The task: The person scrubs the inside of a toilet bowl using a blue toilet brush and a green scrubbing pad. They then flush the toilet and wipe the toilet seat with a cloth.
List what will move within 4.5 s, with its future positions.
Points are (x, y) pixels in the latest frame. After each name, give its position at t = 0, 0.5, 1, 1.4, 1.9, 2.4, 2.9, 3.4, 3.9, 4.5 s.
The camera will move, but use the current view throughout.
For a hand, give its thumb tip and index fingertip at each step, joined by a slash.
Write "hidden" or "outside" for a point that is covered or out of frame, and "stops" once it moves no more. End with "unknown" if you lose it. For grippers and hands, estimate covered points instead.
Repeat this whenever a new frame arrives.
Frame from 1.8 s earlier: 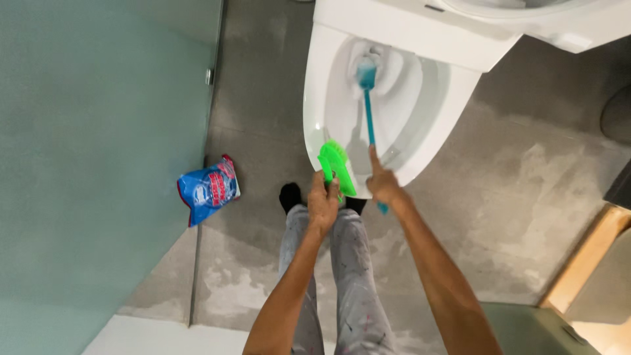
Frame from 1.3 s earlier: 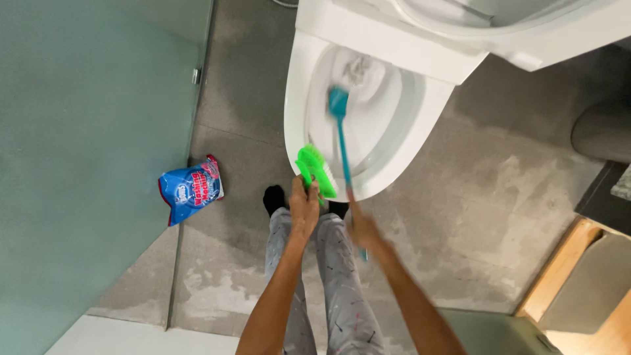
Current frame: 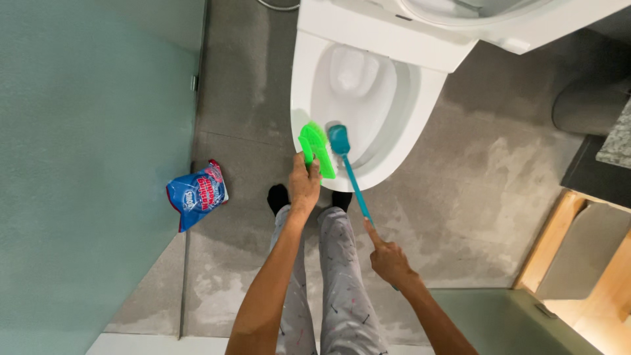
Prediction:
teal long-handled toilet brush: (361, 202) (383, 150) (356, 136) (354, 141) (381, 156) (352, 149) (336, 144) (338, 120) (341, 140) (425, 162)
green scrub brush: (317, 150) (318, 156) (318, 158) (316, 155) (311, 161) (316, 162) (311, 158) (316, 148) (304, 163) (285, 170)
left hand: (316, 163)/(311, 157) (316, 167)/(311, 162) (317, 170)/(315, 168) (316, 168)/(313, 166) (312, 169)/(307, 164) (314, 171)/(310, 167) (312, 169)/(309, 166) (315, 164)/(314, 164) (302, 171)/(300, 171) (283, 180)/(279, 173)
right hand: (384, 242)/(377, 209) (382, 198)/(377, 165) (361, 182)/(362, 149) (352, 177)/(365, 157) (368, 189)/(375, 184) (356, 177)/(356, 172) (350, 183)/(348, 172) (348, 158)/(336, 153) (349, 163)/(335, 157) (443, 198)/(446, 175)

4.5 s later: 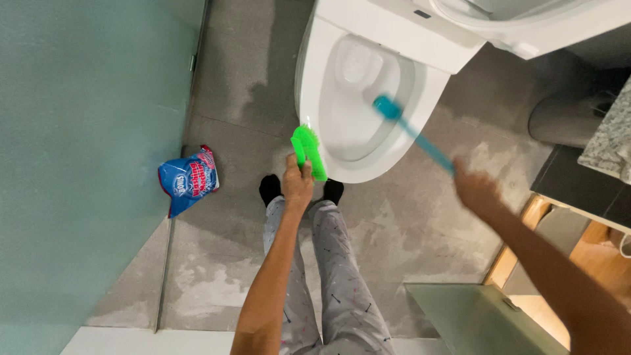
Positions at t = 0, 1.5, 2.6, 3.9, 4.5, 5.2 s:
teal long-handled toilet brush: (434, 153) (356, 165) (412, 77) (421, 88) (349, 116) (416, 148)
green scrub brush: (309, 153) (327, 152) (324, 150) (323, 144) (317, 138) (315, 149)
left hand: (307, 163)/(302, 156) (328, 157)/(322, 153) (325, 159)/(319, 155) (322, 152)/(318, 149) (317, 151)/(315, 153) (314, 156)/(312, 151)
right hand: (449, 186)/(453, 165) (363, 194)/(369, 176) (425, 83)/(419, 75) (420, 100)/(418, 98) (355, 169)/(355, 173) (414, 196)/(419, 190)

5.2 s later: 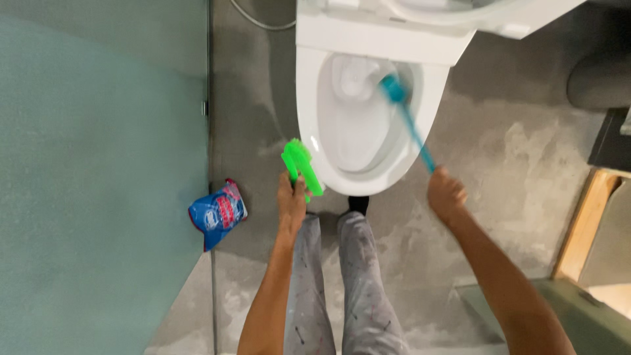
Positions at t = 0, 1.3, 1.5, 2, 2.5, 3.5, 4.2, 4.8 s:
teal long-handled toilet brush: (419, 143) (359, 148) (367, 162) (376, 172) (377, 166) (399, 159) (418, 158) (397, 141)
green scrub brush: (302, 169) (316, 164) (316, 163) (316, 186) (330, 189) (355, 191) (350, 185) (363, 181)
left hand: (302, 176)/(301, 171) (314, 171)/(313, 166) (316, 172)/(314, 168) (314, 190)/(313, 187) (328, 194)/(326, 191) (354, 196)/(352, 194) (350, 192)/(346, 188) (363, 191)/(358, 185)
right hand: (427, 194)/(432, 186) (373, 188)/(379, 165) (381, 204)/(386, 179) (380, 211)/(388, 189) (383, 206)/(392, 183) (399, 192)/(406, 165) (418, 187)/(417, 165) (401, 173)/(401, 146)

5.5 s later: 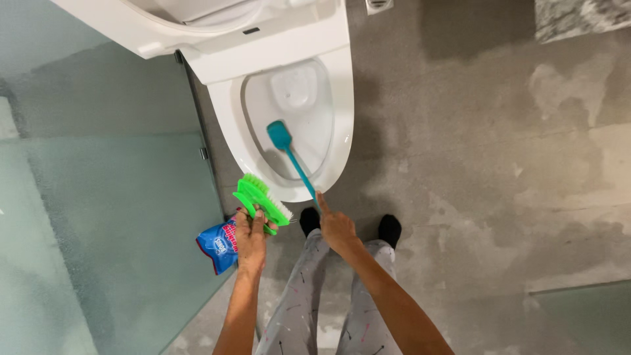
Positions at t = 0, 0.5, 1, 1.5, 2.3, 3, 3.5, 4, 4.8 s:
teal long-handled toilet brush: (305, 179) (331, 179) (434, 247) hidden outside outside outside stops
green scrub brush: (263, 201) (246, 211) (253, 241) (310, 129) outside outside outside stops
left hand: (260, 212)/(259, 208) (246, 217)/(245, 212) (255, 241)/(252, 228) (306, 135)/(311, 130) outside outside outside (347, 192)/(339, 187) (212, 275)/(216, 267)
right hand: (323, 222)/(321, 194) (356, 219)/(339, 191) outside/(468, 325) outside outside outside outside (564, 20)/outside (317, 183)/(290, 160)

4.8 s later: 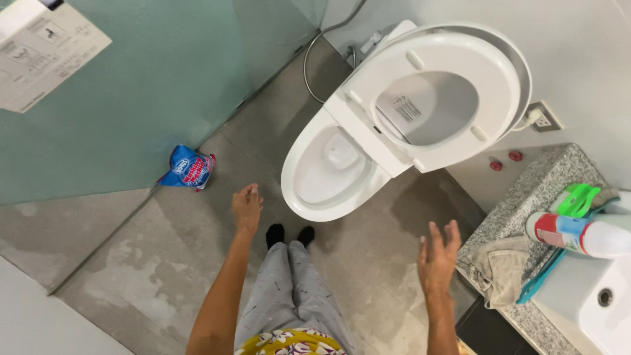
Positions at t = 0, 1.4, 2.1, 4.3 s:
chrome toilet flush lever: (370, 44) (380, 2) outside (358, 21)
left hand: (254, 189)/(255, 185) (370, 34)/(368, 29) (357, 20)/(359, 18) (348, 25)/(351, 21)
right hand: (421, 239)/(429, 223) (314, 175)/(320, 162) (301, 177)/(309, 170) (310, 153)/(317, 152)

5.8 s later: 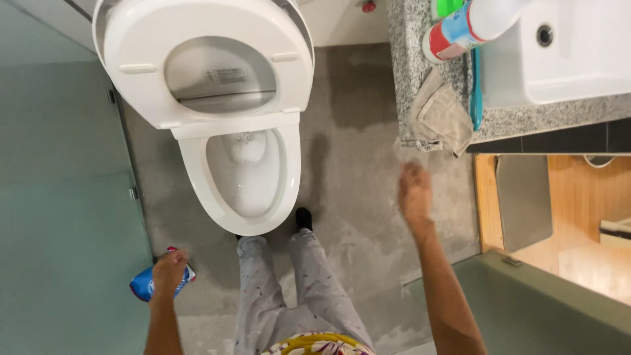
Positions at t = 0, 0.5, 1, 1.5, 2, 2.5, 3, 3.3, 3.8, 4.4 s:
teal long-handled toilet brush: (476, 69) (483, 42) (538, 91) (425, 201) (262, 166) (255, 198) (254, 160) (252, 158) (248, 167) (260, 159)
left hand: (188, 248)/(185, 246) (225, 290)/(214, 282) (239, 285)/(232, 278) (207, 302)/(201, 295) (196, 343)/(190, 335) (238, 353)/(232, 347) (219, 344)/(212, 337) (215, 342)/(209, 336) (208, 345)/(203, 338) (218, 342)/(212, 335)
right hand: (407, 177)/(405, 165) (473, 87)/(495, 64) (523, 96)/(521, 94) (414, 277)/(427, 258) (288, 185)/(281, 172) (293, 221)/(284, 208) (287, 178)/(276, 165) (286, 184)/(275, 168) (278, 192)/(271, 177) (288, 187)/(279, 171)

